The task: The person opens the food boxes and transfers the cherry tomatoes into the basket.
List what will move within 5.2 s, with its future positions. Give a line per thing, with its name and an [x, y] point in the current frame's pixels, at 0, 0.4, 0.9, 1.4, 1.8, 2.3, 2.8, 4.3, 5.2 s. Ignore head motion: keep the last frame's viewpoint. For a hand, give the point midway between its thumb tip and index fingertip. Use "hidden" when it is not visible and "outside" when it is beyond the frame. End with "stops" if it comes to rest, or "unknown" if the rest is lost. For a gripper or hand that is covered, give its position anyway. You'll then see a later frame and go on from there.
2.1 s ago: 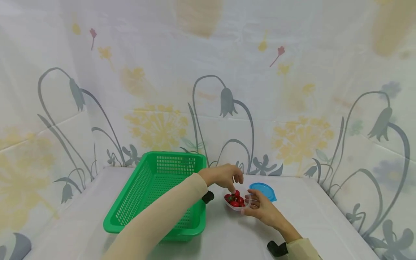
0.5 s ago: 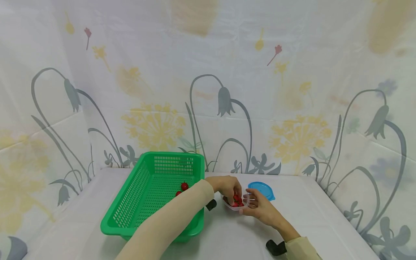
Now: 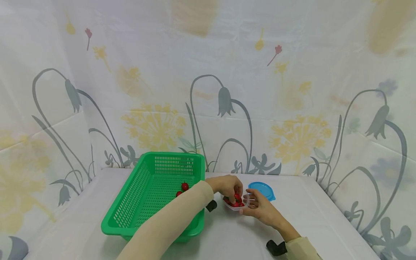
red cherry tomato: [237, 196] [237, 193] [224, 182] [193, 177] [182, 182] [178, 185] [178, 188] hidden [179, 189]
left hand: [239, 199] [240, 195] [228, 186] [198, 180] [186, 184] [182, 187] [182, 187] [226, 180] [241, 193]

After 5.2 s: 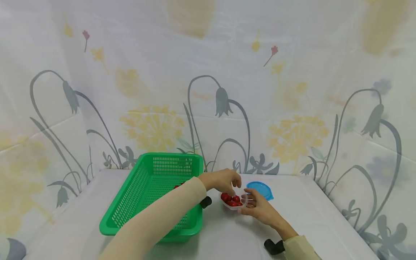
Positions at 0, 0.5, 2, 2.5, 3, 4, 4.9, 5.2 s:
red cherry tomato: [224, 196] [224, 196] [227, 197] [227, 178] [200, 174] [185, 195] [186, 206] [186, 206]
left hand: [239, 192] [238, 195] [235, 200] [233, 184] [208, 174] [192, 195] [194, 187] [204, 178]

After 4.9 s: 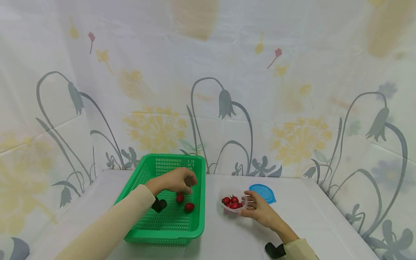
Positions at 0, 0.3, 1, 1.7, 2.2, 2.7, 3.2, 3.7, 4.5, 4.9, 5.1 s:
red cherry tomato: [234, 206] [234, 206] [234, 206] [234, 206] [234, 206] [236, 206] [236, 206] [239, 203] [234, 187] [204, 181] [193, 179]
left hand: [197, 189] [207, 180] [232, 188] [241, 196] [238, 204] [236, 205] [237, 205] [241, 205] [235, 189] [207, 182] [196, 181]

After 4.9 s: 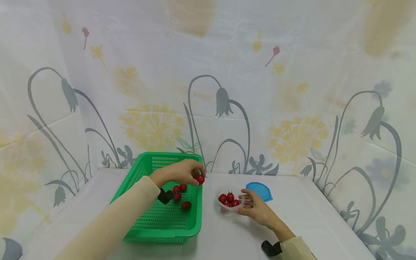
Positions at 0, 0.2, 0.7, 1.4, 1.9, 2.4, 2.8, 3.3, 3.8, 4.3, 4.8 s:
red cherry tomato: [201, 180] [190, 178] [179, 192] [177, 206] stops
left hand: [204, 181] [194, 180] [183, 193] [181, 197] [192, 188] [212, 178] [229, 186] [234, 192] [236, 197] [238, 202] [238, 204]

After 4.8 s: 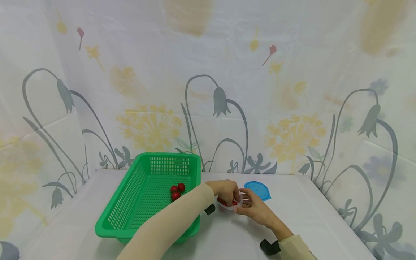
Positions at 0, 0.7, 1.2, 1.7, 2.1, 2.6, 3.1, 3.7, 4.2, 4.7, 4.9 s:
red cherry tomato: [234, 203] [234, 202] [232, 195] [215, 183] [193, 179] [184, 190] [185, 196] [185, 192] stops
left hand: [236, 203] [236, 204] [235, 195] [219, 183] [197, 179] [188, 190] [188, 193] [190, 186] [210, 181] [226, 189] [227, 190]

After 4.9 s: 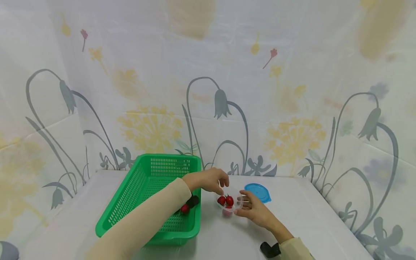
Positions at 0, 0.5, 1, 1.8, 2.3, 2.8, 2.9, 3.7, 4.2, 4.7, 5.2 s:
red cherry tomato: [229, 201] [229, 201] [229, 201] [232, 203] [233, 204] [234, 204] [234, 204] [232, 204] [233, 195] [217, 185] [192, 183]
left hand: [228, 192] [234, 196] [235, 201] [234, 204] [234, 205] [235, 205] [235, 205] [234, 204] [234, 195] [218, 185] [194, 183]

